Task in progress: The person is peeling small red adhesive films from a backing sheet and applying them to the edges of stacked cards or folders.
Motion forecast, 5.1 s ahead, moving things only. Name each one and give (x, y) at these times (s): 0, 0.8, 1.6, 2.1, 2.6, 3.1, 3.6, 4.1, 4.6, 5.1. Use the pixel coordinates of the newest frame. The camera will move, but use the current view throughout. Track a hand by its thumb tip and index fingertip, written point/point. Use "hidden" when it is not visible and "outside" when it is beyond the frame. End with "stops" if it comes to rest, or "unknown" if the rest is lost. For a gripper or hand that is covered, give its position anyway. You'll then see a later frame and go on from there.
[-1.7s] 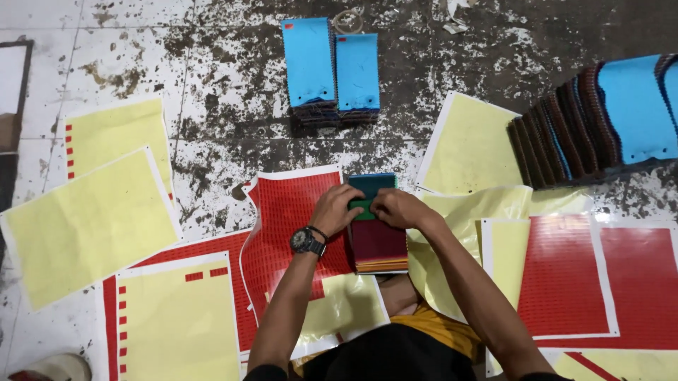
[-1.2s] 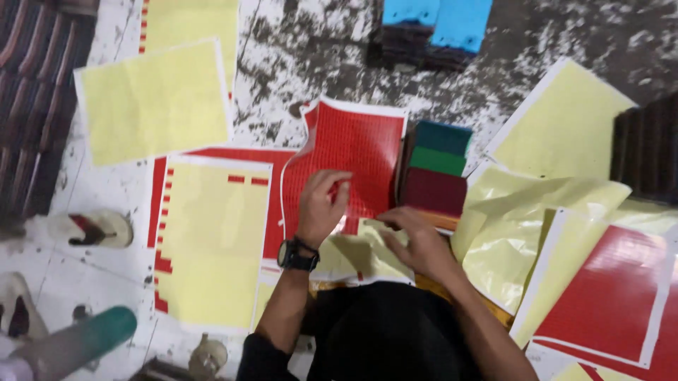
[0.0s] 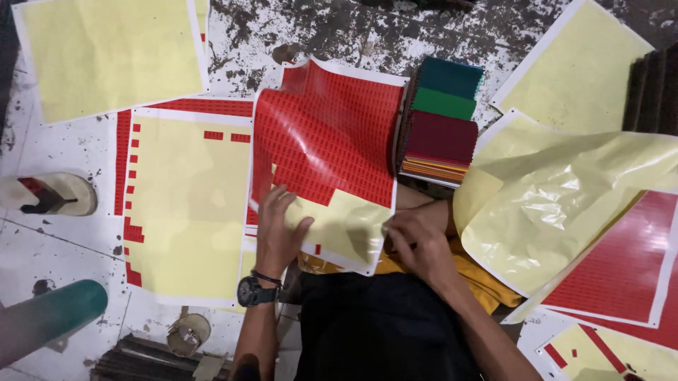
red sticker sheet with partly bare yellow backing: (326, 164) (319, 148) (319, 150) stops
left hand: (312, 217)/(294, 195) (368, 232)/(367, 219) (382, 241)/(382, 234) (370, 241)/(374, 242) (372, 247)/(377, 240) (365, 233)/(371, 231) (371, 229)/(373, 231) (373, 228)/(371, 222) (374, 223)/(370, 219) (375, 224)/(360, 208)
right hand: (383, 232)/(386, 222) (375, 219)/(375, 197) (386, 221)/(396, 201) (379, 226)/(387, 205) (371, 224)/(366, 193) (398, 214)/(396, 193) (375, 219)/(384, 202) (378, 212)/(383, 209) (378, 213)/(387, 199) (380, 217)/(386, 193)

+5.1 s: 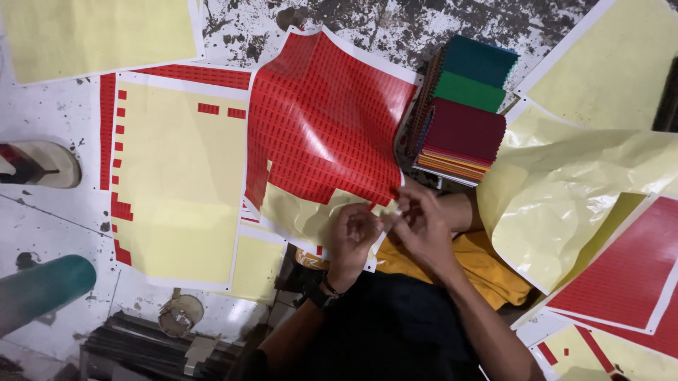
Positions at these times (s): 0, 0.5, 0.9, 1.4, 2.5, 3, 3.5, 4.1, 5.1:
small red sticker: hidden hidden hidden hidden hidden hidden hidden (510, 143) (460, 48)
left hand: (384, 223)/(369, 205) (382, 227)/(359, 199) (378, 226)/(351, 195) (380, 230)/(354, 204) (323, 222)/(314, 194) (320, 223)/(312, 197) (372, 158)/(372, 134) (513, 115)/(509, 137) (428, 56)/(438, 54)
right hand: (390, 217)/(399, 191) (384, 212)/(385, 207) (377, 208)/(386, 191) (382, 232)/(379, 221) (366, 236)/(374, 205) (365, 201)/(367, 197) (387, 224)/(412, 187) (515, 154)/(511, 147) (469, 52)/(463, 51)

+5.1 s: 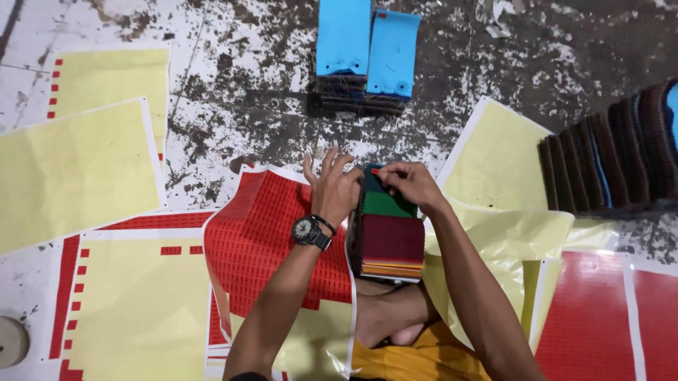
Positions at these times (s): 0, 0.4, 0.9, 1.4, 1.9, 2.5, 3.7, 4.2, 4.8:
left hand: (352, 182)/(359, 180) (357, 181)/(364, 179) (352, 183)/(363, 166) (359, 181)/(369, 162) (358, 184)/(372, 163) (357, 175)/(367, 177) (359, 176)/(372, 159) (348, 182)/(361, 174) (351, 180)/(367, 171)

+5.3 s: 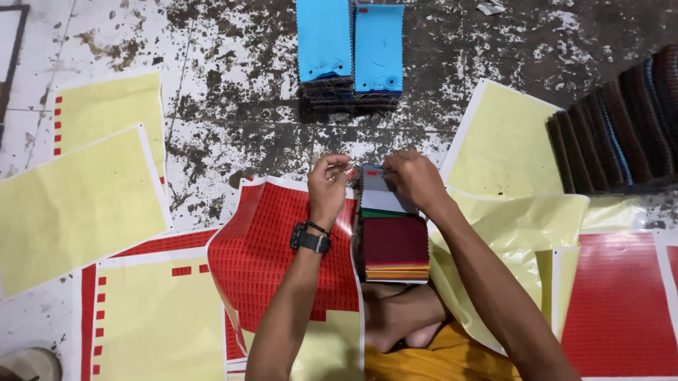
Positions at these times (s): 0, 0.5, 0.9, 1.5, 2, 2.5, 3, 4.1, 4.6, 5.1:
left hand: (340, 178)/(348, 160) (358, 177)/(366, 160) (358, 178)/(368, 161) (359, 181)/(370, 176) (342, 178)/(355, 163) (369, 164)/(376, 150) (350, 160)/(352, 150) (349, 174)/(344, 161) (364, 152)/(379, 151) (346, 160)/(347, 151)
right hand: (386, 176)/(386, 169) (377, 183)/(375, 180) (376, 185)/(374, 184) (377, 176)/(376, 176) (390, 172)/(390, 174) (377, 191)/(369, 183) (384, 187)/(382, 186) (387, 175)/(389, 175) (370, 202)/(365, 199) (381, 193)/(377, 191)

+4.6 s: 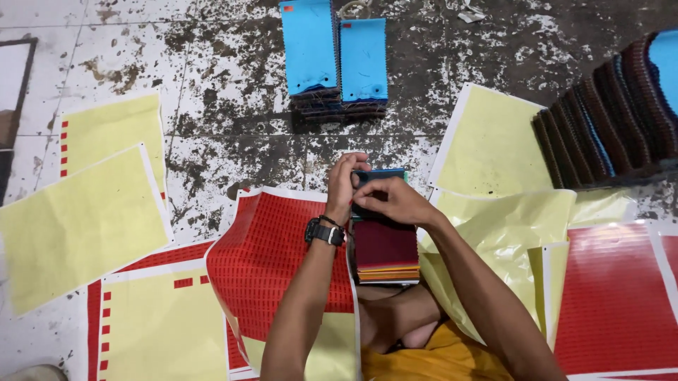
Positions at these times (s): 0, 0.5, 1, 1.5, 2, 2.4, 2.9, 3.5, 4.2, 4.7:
left hand: (351, 156)/(366, 155) (335, 165)/(336, 157) (353, 184)/(349, 168) (359, 184)/(349, 168) (347, 180)/(346, 171) (362, 194)/(370, 191) (368, 207)/(366, 199) (279, 280)/(277, 270) (304, 350)/(300, 346) (312, 351)/(309, 346)
right hand: (357, 203)/(352, 200) (370, 195)/(365, 193) (370, 186)/(366, 187) (381, 181)/(378, 175) (385, 181)/(386, 181) (382, 220)/(379, 217) (372, 219)/(381, 219) (316, 330)/(315, 306) (314, 333)/(311, 329) (312, 327)/(314, 326)

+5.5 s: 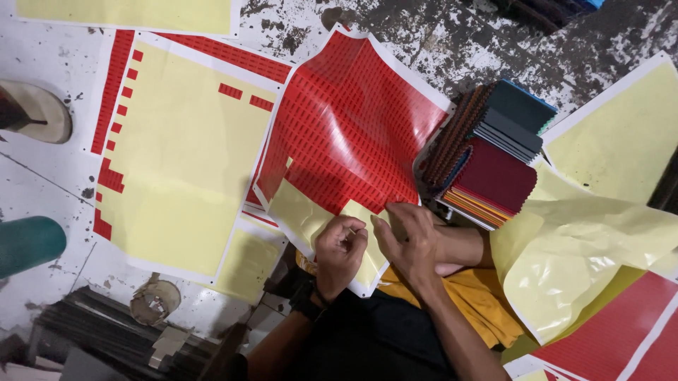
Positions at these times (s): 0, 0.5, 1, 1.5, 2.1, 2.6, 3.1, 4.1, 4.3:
left hand: (362, 229)/(363, 224) (366, 227)/(367, 224) (365, 227)/(366, 221) (364, 225)/(366, 222) (361, 225)/(359, 220) (357, 222)/(356, 219) (368, 229)/(354, 210) (362, 229)/(338, 199) (371, 232)/(340, 198)
right hand: (375, 219)/(385, 207) (375, 225)/(386, 210) (375, 218)/(380, 210) (384, 225)/(389, 209) (377, 213)/(380, 204) (375, 209)/(381, 204) (375, 238)/(372, 225) (373, 213)/(379, 210) (377, 224)/(377, 221)

